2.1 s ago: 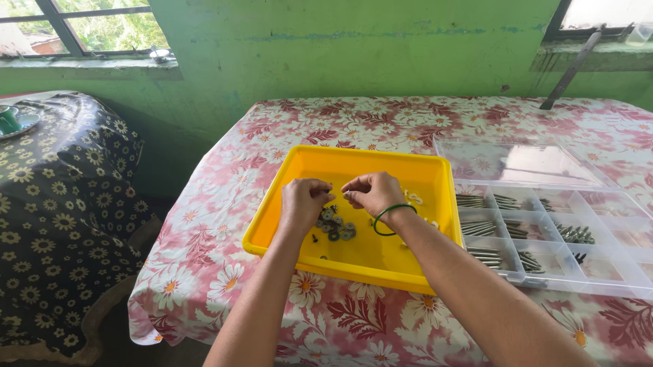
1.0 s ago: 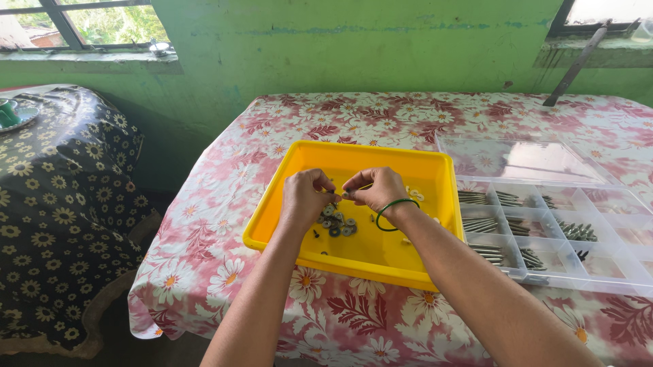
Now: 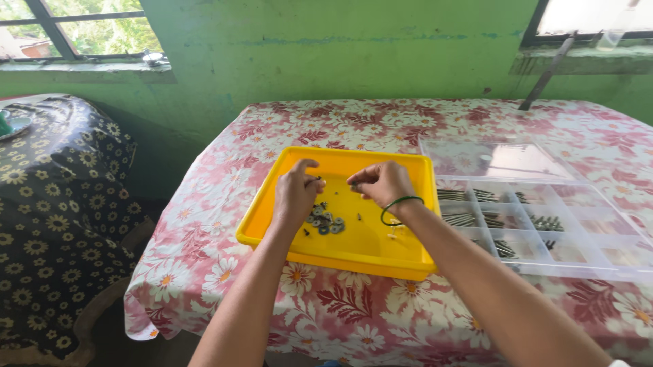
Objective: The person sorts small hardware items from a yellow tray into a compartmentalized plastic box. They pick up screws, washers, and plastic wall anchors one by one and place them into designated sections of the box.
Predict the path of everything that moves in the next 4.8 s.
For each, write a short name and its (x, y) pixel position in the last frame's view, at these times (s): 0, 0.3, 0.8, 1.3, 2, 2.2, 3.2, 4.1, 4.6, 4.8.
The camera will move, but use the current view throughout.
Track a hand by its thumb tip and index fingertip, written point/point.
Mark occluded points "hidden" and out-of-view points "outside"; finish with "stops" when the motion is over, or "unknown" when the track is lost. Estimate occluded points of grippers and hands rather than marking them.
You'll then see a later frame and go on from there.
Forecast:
small black screw: (319, 180) (384, 176) hidden hidden hidden hidden hidden hidden hidden hidden
small black screw: (354, 187) (464, 176) (588, 231) hidden hidden hidden hidden hidden hidden hidden
left hand: (320, 182)/(316, 166) (383, 179)/(379, 175) (553, 215)/(569, 216) (570, 234)/(577, 231) (551, 236)/(559, 232) (554, 237)/(561, 232) (344, 174)/(343, 172) (291, 202)/(297, 203) (300, 208)/(301, 203) (305, 204)/(302, 200)
right hand: (354, 187)/(352, 183) (471, 183)/(462, 171) (596, 230)/(590, 222) (585, 229)/(593, 213) (580, 239)/(587, 221) (576, 238)/(584, 220) (413, 194)/(416, 187) (313, 210)/(308, 207) (325, 209)/(319, 206) (324, 204)/(321, 201)

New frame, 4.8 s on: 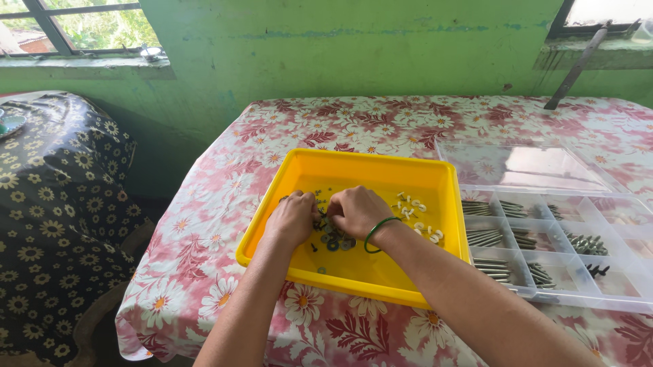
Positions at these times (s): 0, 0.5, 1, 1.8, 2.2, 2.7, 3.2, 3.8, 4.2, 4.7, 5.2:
small black screw: hidden (323, 210) (321, 208) (323, 207) (322, 206) (329, 210) (330, 208) (328, 202) (333, 196) hidden hidden
small black screw: hidden (339, 202) (339, 203) (339, 203) (338, 208) (336, 210) (336, 208) (340, 204) (358, 192) (561, 211) hidden
left hand: (314, 216)/(311, 211) (320, 208)/(318, 203) (319, 206)/(324, 201) (310, 209)/(327, 199) (322, 204)/(322, 197) (325, 211)/(323, 202) (326, 210)/(326, 202) (324, 204)/(327, 196) (328, 198)/(327, 191) (499, 205)/(505, 202) (619, 258)/(635, 249)
right hand: (336, 218)/(333, 215) (343, 204)/(337, 199) (341, 204)/(339, 199) (343, 203)/(338, 199) (341, 208)/(339, 202) (340, 214)/(338, 207) (340, 213)/(339, 207) (346, 207)/(339, 203) (361, 192)/(353, 189) (572, 216)/(558, 204) (624, 262)/(627, 239)

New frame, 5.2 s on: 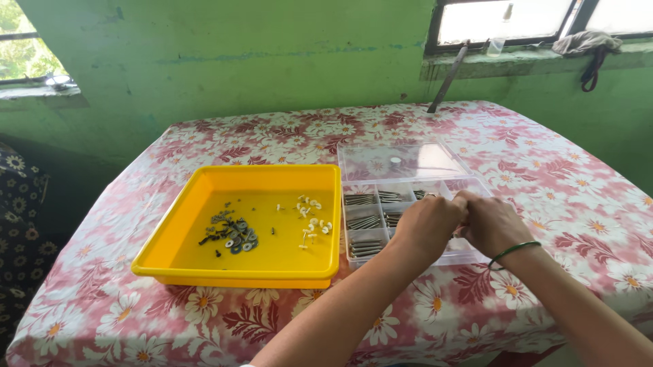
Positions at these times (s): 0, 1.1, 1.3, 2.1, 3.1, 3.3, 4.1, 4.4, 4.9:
left hand: (445, 223)/(454, 215) (455, 229)/(459, 216) (455, 231)/(459, 217) (381, 189)/(381, 182) (218, 218)/(225, 211) (222, 223)/(227, 217) (230, 209)/(222, 206) (234, 207)/(230, 197) (236, 206)/(232, 204)
right hand: (460, 227)/(460, 209) (472, 223)/(471, 205) (471, 225)/(472, 207) (427, 206)/(425, 188) (235, 231)/(229, 229) (239, 229)/(236, 228) (245, 212)/(245, 208) (249, 210)/(248, 205) (250, 202)/(249, 200)

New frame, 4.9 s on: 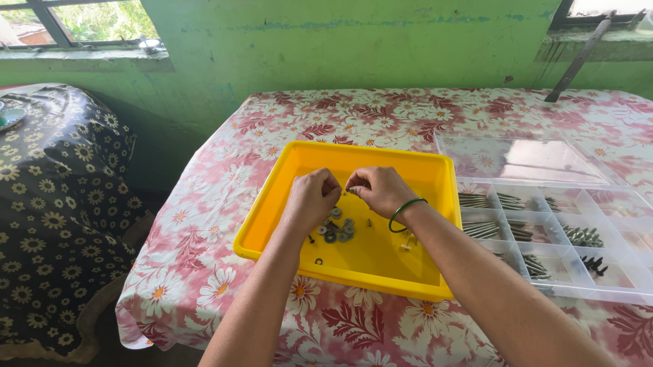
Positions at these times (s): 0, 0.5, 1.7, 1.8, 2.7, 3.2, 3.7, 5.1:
small black screw: (338, 191) (340, 192) (336, 198) (336, 198) (383, 184) hidden hidden hidden
small black screw: (349, 190) (352, 190) (353, 188) (351, 189) (454, 177) (631, 247) hidden hidden
left hand: (339, 193)/(333, 189) (339, 194)/(338, 187) (336, 202)/(337, 184) (335, 202)/(336, 183) (383, 188)/(380, 182) (612, 246)/(635, 249) (591, 258)/(608, 257) (418, 194)/(414, 183)
right hand: (354, 190)/(352, 187) (355, 190)/(347, 189) (354, 185)/(349, 186) (354, 188)/(349, 186) (460, 179)/(453, 171) (634, 243)/(638, 229) (630, 248)/(639, 237) (485, 206)/(479, 197)

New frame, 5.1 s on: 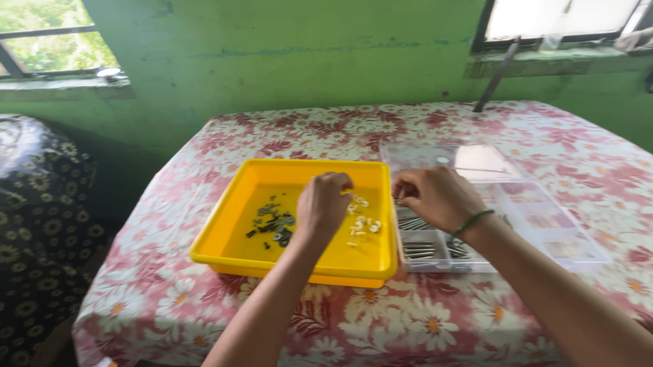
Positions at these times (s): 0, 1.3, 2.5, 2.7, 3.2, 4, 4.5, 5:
left hand: (354, 195)/(350, 186) (266, 214)/(271, 213) (274, 194)/(277, 192) (283, 200)/(278, 193) (280, 200)/(274, 194) stops
right hand: (404, 200)/(400, 193) (286, 205)/(290, 204) (284, 193)/(285, 191) (285, 190)/(285, 190) (287, 192)/(283, 190) stops

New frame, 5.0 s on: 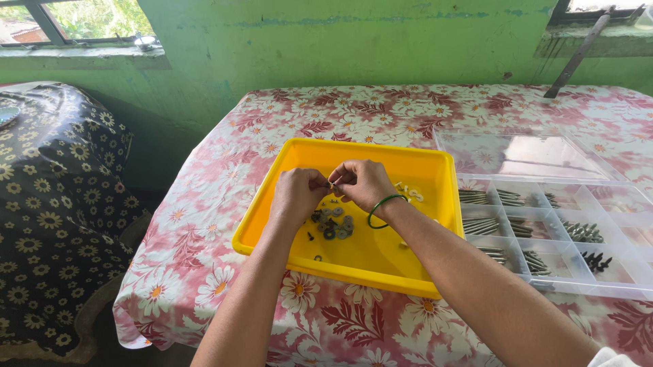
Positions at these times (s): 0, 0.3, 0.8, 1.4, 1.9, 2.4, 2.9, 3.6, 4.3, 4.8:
small black screw: (329, 186) (329, 185) (326, 181) (484, 193) hidden hidden hidden hidden hidden hidden
small black screw: (334, 186) (334, 185) (351, 159) (552, 186) (631, 248) hidden hidden hidden hidden hidden
left hand: (327, 192)/(325, 183) (328, 192)/(323, 185) (326, 187)/(323, 179) (484, 197)/(480, 191) (612, 250)/(614, 243) (624, 257)/(621, 253) (616, 258)/(619, 251) (512, 189)/(506, 185) (317, 194)/(318, 187) (317, 211)/(313, 206)
right hand: (338, 185)/(334, 181) (338, 184)/(334, 180) (355, 161)/(348, 157) (563, 189)/(556, 177) (645, 241)/(646, 227) (647, 255)/(636, 233) (641, 249)/(636, 229) (576, 206)/(574, 195) (331, 218)/(327, 214) (338, 216)/(333, 214)

